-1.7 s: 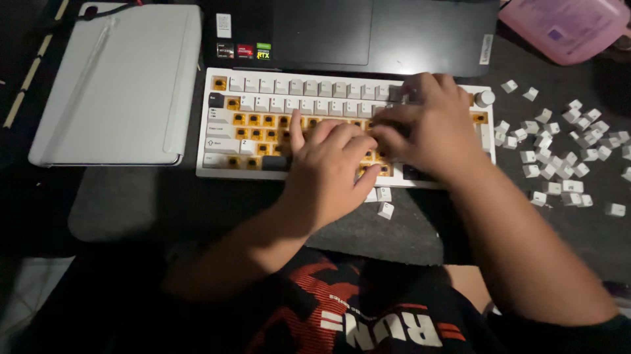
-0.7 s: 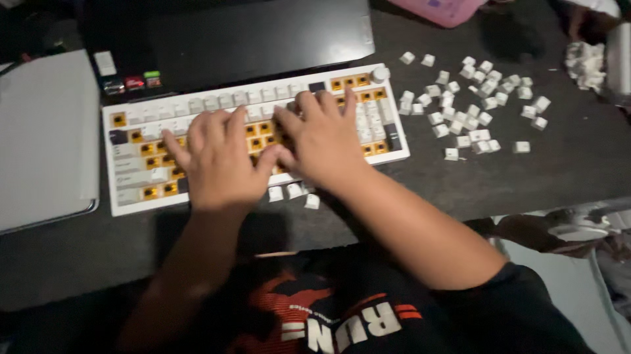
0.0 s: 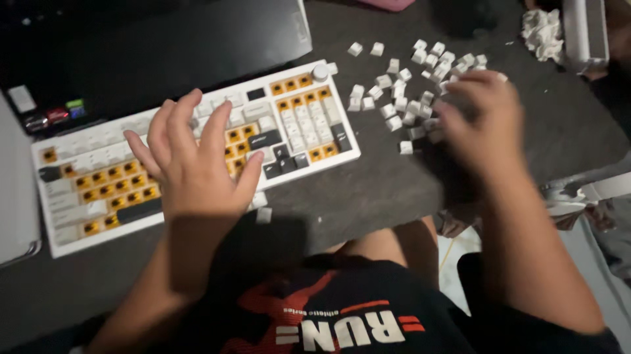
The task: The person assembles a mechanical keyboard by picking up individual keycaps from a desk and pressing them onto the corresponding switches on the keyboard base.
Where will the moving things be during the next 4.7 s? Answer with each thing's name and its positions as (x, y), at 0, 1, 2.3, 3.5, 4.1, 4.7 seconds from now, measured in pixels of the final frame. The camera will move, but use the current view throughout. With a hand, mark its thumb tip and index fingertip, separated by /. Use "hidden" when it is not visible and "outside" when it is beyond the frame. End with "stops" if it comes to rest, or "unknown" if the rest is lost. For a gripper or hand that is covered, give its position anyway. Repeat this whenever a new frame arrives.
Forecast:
left hand: (258, 158)/(224, 114) (274, 162)/(259, 129) (285, 165)/(303, 150) (275, 165)/(287, 152) (269, 166)/(282, 148) (274, 165)/(289, 142)
right hand: (440, 105)/(449, 90) (493, 83)/(492, 69) (299, 197)/(281, 155) (391, 133)/(397, 99) (520, 93)/(519, 78) (521, 104)/(518, 87)

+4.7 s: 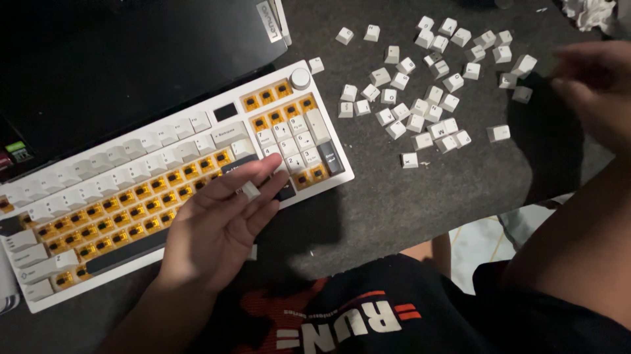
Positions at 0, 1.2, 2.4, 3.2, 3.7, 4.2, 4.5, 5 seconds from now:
white Q keycap: (249, 191) (255, 185) outside outside hidden hidden hidden hidden
white W keycap: (453, 83) (455, 81) (29, 230) outside outside outside (6, 241) (5, 248)
left hand: (240, 191)/(254, 165) (244, 184)/(254, 155) outside (11, 207)/outside (23, 223)/outside (14, 229)/outside (10, 229)/(5, 218) (8, 234)/(6, 221)
right hand: (563, 79)/(562, 57) (472, 85)/(473, 78) (51, 223)/(40, 215) (32, 240)/(18, 240) (34, 230)/outside (51, 217)/(34, 212) (61, 219)/(48, 219) (154, 111)/(147, 95)

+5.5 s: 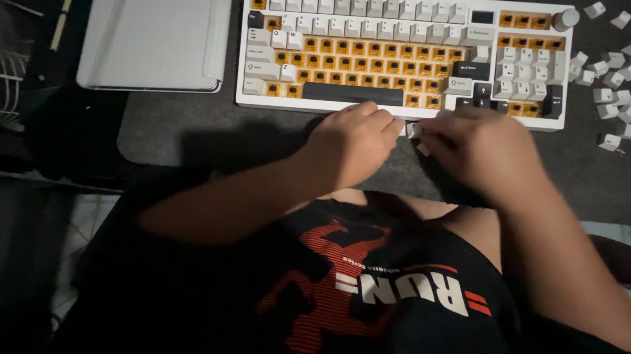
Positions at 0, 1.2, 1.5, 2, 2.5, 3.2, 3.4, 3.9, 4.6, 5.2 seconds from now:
white E keycap: hidden (391, 156) (344, 95) hidden hidden hidden hidden hidden hidden hidden
white R keycap: (413, 130) (429, 115) (351, 47) (328, 42) (329, 49) hidden hidden hidden (350, 44) (350, 44)
left hand: (387, 143)/(394, 127) (387, 159)/(397, 151) (339, 104)/(343, 97) (319, 51)/(321, 41) (319, 49)/(318, 46) (327, 60)/(320, 56) (332, 65)/(325, 45) (324, 79)/(301, 56) (321, 87)/(303, 58) (343, 65)/(340, 42)
right hand: (430, 141)/(433, 130) (433, 120)/(435, 107) (362, 49)/(358, 37) (338, 53)/(334, 44) (342, 56)/(334, 50) (334, 76)/(334, 48) (351, 99)/(350, 38) (482, 120)/(490, 86) outside outside

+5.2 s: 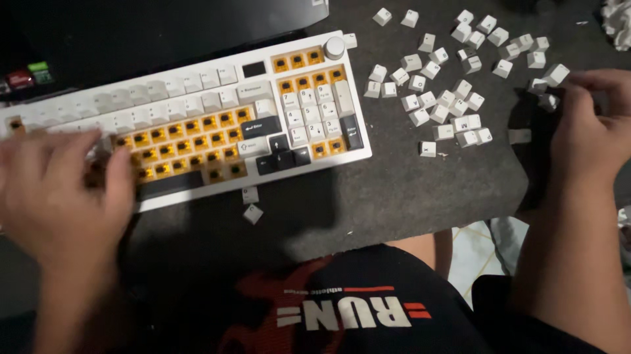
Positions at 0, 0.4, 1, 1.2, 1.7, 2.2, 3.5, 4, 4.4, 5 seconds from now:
left hand: (119, 176)/(102, 156) (329, 162)/(339, 109) (322, 173)/(331, 131) (322, 173)/(331, 133) (325, 168)/(334, 130) (323, 169)/(334, 132) (311, 189)/(321, 151) (309, 190)/(316, 158) (235, 175)/(225, 158) (147, 199)/(139, 194)
right hand: (573, 94)/(573, 88) (577, 100)/(586, 86) (580, 100)/(591, 81) (612, 88)/(598, 82) outside (549, 114)/(571, 105) (481, 92)/(472, 75) (496, 73)/(501, 66) (259, 120)/(263, 77) (220, 140)/(219, 115)

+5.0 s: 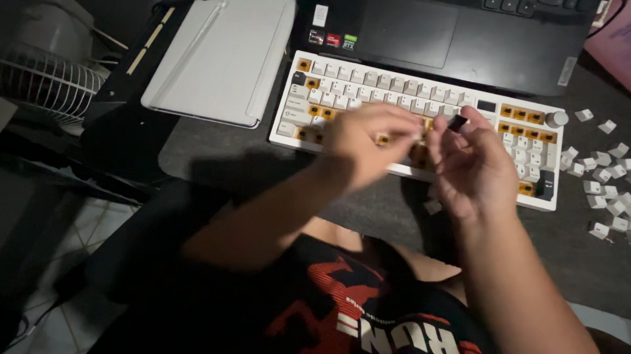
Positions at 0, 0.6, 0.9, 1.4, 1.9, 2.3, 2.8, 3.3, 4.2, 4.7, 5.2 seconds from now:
white letter keycap: hidden (410, 141) (398, 136) (371, 107) (380, 109) (379, 109) hidden hidden (374, 102) hidden hidden
white letter keycap: hidden (428, 132) (416, 132) (385, 108) hidden hidden hidden hidden hidden hidden hidden
left hand: (414, 143)/(420, 135) (408, 144)/(416, 130) (398, 147)/(403, 131) (374, 103)/(379, 95) (375, 105)/(377, 100) (378, 108)/(376, 106) (373, 114)/(377, 109) (373, 112)/(375, 107) (370, 109)/(374, 94) (377, 112)/(378, 105) (374, 103)/(374, 91)
right hand: (469, 128)/(465, 112) (421, 138)/(430, 123) (423, 136)/(427, 125) (385, 110)/(387, 104) (390, 114)/(394, 103) (389, 113)/(390, 104) (386, 117)/(386, 111) (388, 113)/(384, 107) (392, 116)/(389, 111) stops

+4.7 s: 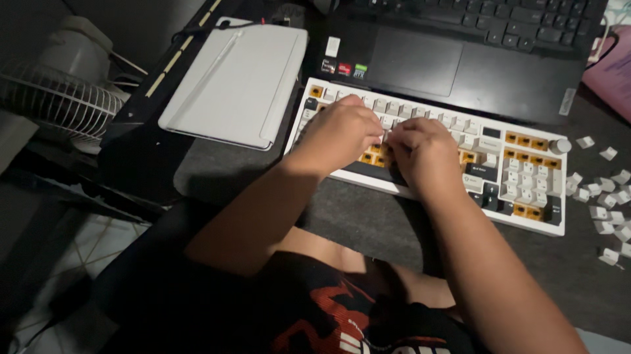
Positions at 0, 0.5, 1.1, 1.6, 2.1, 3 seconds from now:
left hand: (379, 141)/(380, 135) (376, 132)/(376, 121) (373, 136)/(372, 135) (371, 133)/(373, 132) (370, 134)/(373, 135) (372, 139)/(383, 132)
right hand: (392, 145)/(392, 137) (394, 145)/(391, 141) (393, 154)/(388, 142) (394, 155)/(388, 141) (393, 155)/(386, 143) (371, 159)/(391, 137)

